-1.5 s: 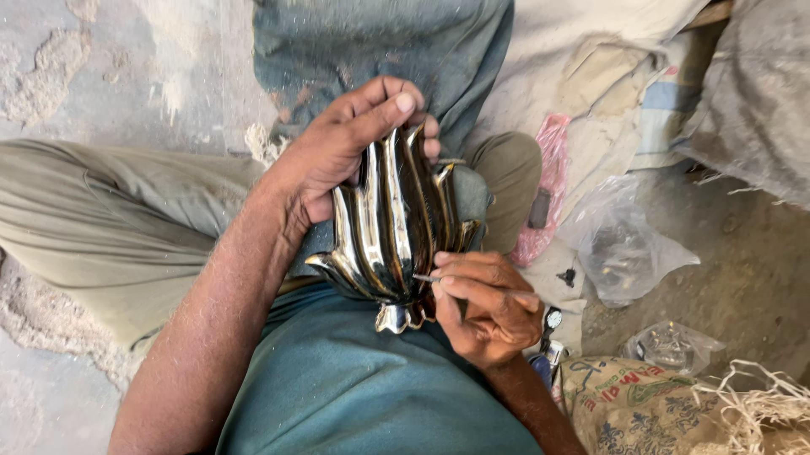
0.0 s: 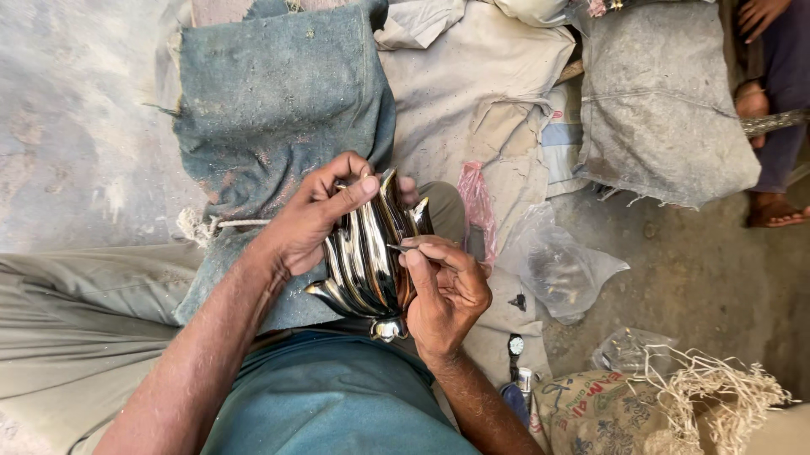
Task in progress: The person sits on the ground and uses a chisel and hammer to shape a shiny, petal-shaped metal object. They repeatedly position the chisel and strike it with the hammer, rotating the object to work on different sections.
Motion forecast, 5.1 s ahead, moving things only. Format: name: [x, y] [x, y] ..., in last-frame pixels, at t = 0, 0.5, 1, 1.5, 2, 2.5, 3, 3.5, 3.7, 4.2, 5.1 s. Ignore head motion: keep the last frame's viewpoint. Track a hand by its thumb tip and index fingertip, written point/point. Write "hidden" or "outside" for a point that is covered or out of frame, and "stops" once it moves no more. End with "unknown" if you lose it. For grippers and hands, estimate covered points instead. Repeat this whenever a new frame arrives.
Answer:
shiny lotus-shaped metal ornament: [371, 257] [359, 265] [360, 268] [358, 272] stops
small steel chisel: [430, 255] [414, 237] [409, 223] [402, 218] [411, 222] [408, 223] [401, 232] [409, 230] [404, 230] [418, 247] [429, 279]
right hand: [414, 258]/[427, 248] [391, 239]/[398, 226] [392, 226]/[395, 216] [383, 225]/[386, 215] [391, 226]/[395, 213] [390, 224]/[395, 213] [382, 238]/[384, 229] [389, 241]/[391, 229] [384, 242]/[386, 232] [397, 265]/[404, 256] [403, 280]/[413, 273]

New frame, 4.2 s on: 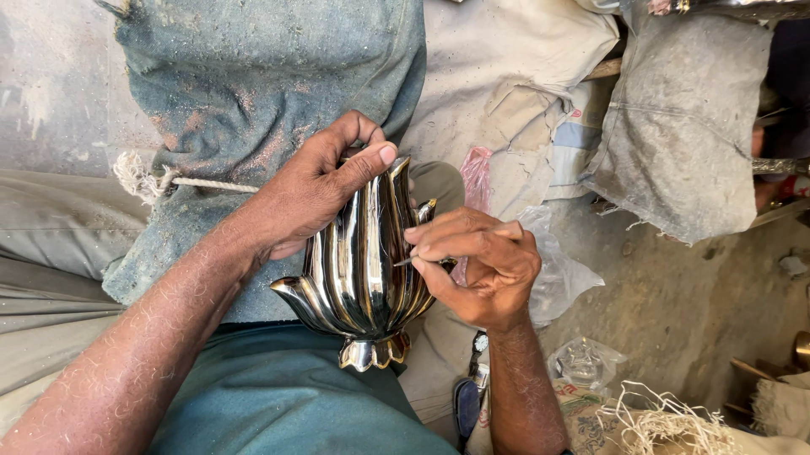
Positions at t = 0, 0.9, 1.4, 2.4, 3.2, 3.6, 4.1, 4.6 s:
shiny lotus-shaped metal ornament: [362, 263] [364, 266] [370, 269] [358, 262] [374, 195] [375, 166] [323, 230] [385, 225]
small steel chisel: [453, 248] [451, 283] [447, 311] [433, 344] [444, 340] stops
left hand: [390, 151]/[389, 159] [387, 153]/[385, 156] [387, 153]/[383, 160] [387, 155]/[378, 159] [397, 58]/[388, 73] [373, 21]/[365, 50] [230, 219]/[210, 161] [374, 147]/[345, 55]
right hand: [414, 261]/[430, 254] [416, 279]/[434, 275] [417, 302]/[438, 297] [400, 331]/[412, 334] [420, 337]/[421, 324] [466, 294]/[484, 277] [432, 302]/[453, 278] [349, 282]/[438, 153]

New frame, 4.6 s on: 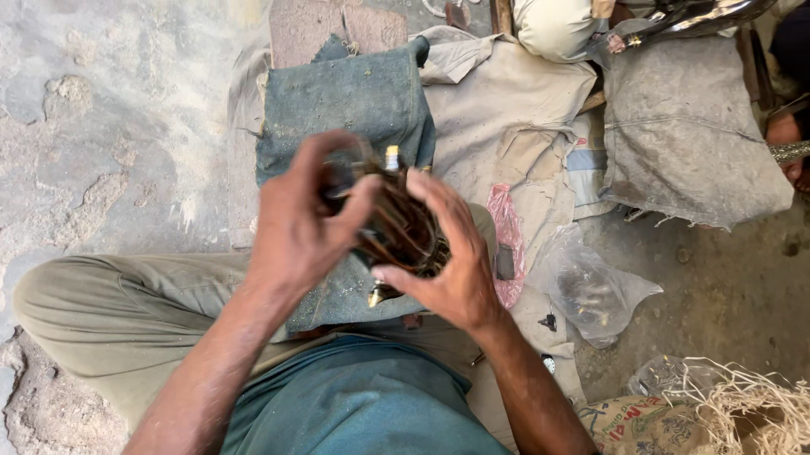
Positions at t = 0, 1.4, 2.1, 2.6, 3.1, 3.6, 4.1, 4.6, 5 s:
shiny lotus-shaped metal ornament: [392, 227] [473, 139] [380, 173] [336, 195] [354, 210] [366, 186] [358, 178] stops
dark chisel with yellow band: hidden hidden hidden hidden hidden hidden hidden [361, 392] [353, 240]
white rope with frayed knot: hidden [325, 230] [285, 221] [317, 227] stops
left hand: [377, 181]/[356, 137] [387, 263]/[391, 240] [379, 263]/[377, 244] [335, 251]/[349, 221] [360, 268]/[367, 235] [374, 257]/[387, 224] [397, 380]/[426, 326] [372, 388]/[403, 345] [342, 325]/[356, 302]
right hand: [378, 271]/[416, 179] [528, 120]/[528, 79] [399, 124]/[369, 119] [480, 196]/[500, 156] [481, 342]/[477, 332] [485, 331]/[484, 326] [425, 375]/[429, 362] [433, 218]/[435, 205] [396, 238]/[403, 217]

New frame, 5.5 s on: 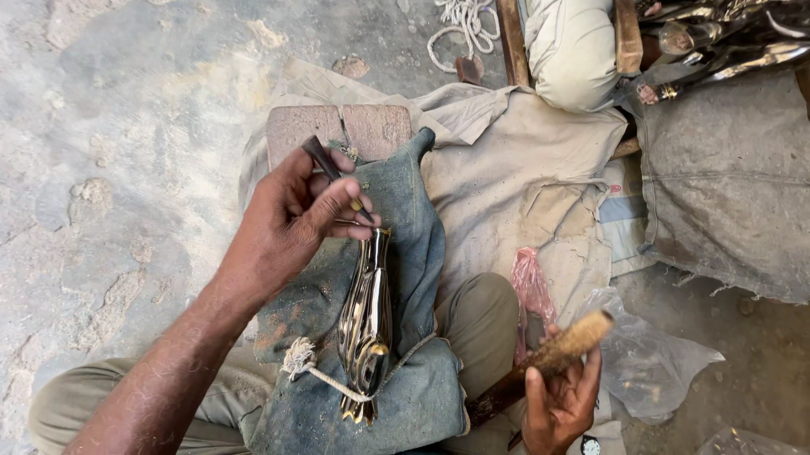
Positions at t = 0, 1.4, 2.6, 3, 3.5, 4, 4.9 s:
shiny lotus-shaped metal ornament: [366, 325] [366, 325] [420, 329] [423, 325] [425, 333] stops
dark chisel with yellow band: [339, 181] [383, 194] [478, 256] stops
wooden mallet stick: [538, 368] [562, 324] outside stops
left hand: [352, 186]/[359, 170] [383, 225]/[391, 196] [442, 353]/[381, 268] [442, 361]/[383, 264] [414, 310]/[391, 273] stops
right hand: [530, 371]/[579, 341] [529, 355]/[541, 332] [461, 265]/[487, 232] [466, 258]/[474, 246] [465, 261]/[471, 245] [465, 261]/[469, 248] [458, 267]/[461, 253]

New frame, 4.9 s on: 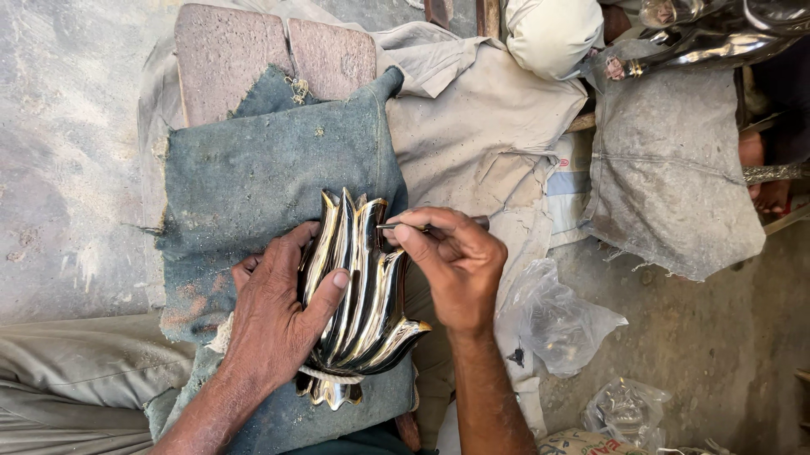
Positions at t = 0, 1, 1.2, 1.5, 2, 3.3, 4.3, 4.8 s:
dark chisel with yellow band: [430, 225] [462, 269] [445, 270] [430, 257] [433, 254] [432, 283] [436, 317] [433, 315]
left hand: [341, 277]/[317, 229] [328, 253]/[317, 222] [321, 251]/[304, 228] stops
right hand: [402, 232]/[406, 215] [436, 271]/[439, 255] [425, 269]/[439, 255] [412, 264]/[430, 237] [410, 254]/[418, 236] [414, 287]/[422, 276] [418, 315]/[427, 304] [415, 312]/[427, 299]

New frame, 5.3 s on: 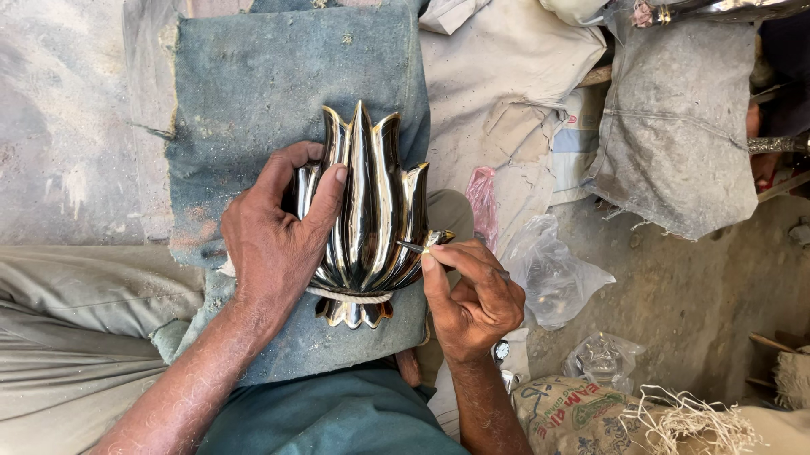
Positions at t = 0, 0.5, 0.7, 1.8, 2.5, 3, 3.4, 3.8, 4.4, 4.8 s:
dark chisel with yellow band: [447, 259] [442, 267] [444, 267] [433, 291] [459, 195] [437, 124] [434, 129] [442, 161] [447, 177] [442, 189]
left hand: [338, 173]/[319, 155] [336, 171]/[317, 153] [335, 172]/[316, 154] [337, 169]/[317, 149] [353, 171]/[311, 129] [355, 173]/[320, 133] stops
right hand: [429, 257]/[443, 249] [423, 265]/[435, 260] [426, 265]/[437, 258] [415, 288]/[424, 283] [437, 202]/[451, 186] [412, 129]/[417, 104] [410, 133]/[413, 112] [417, 162]/[420, 143] [417, 181]/[420, 163] [417, 194]/[418, 174]

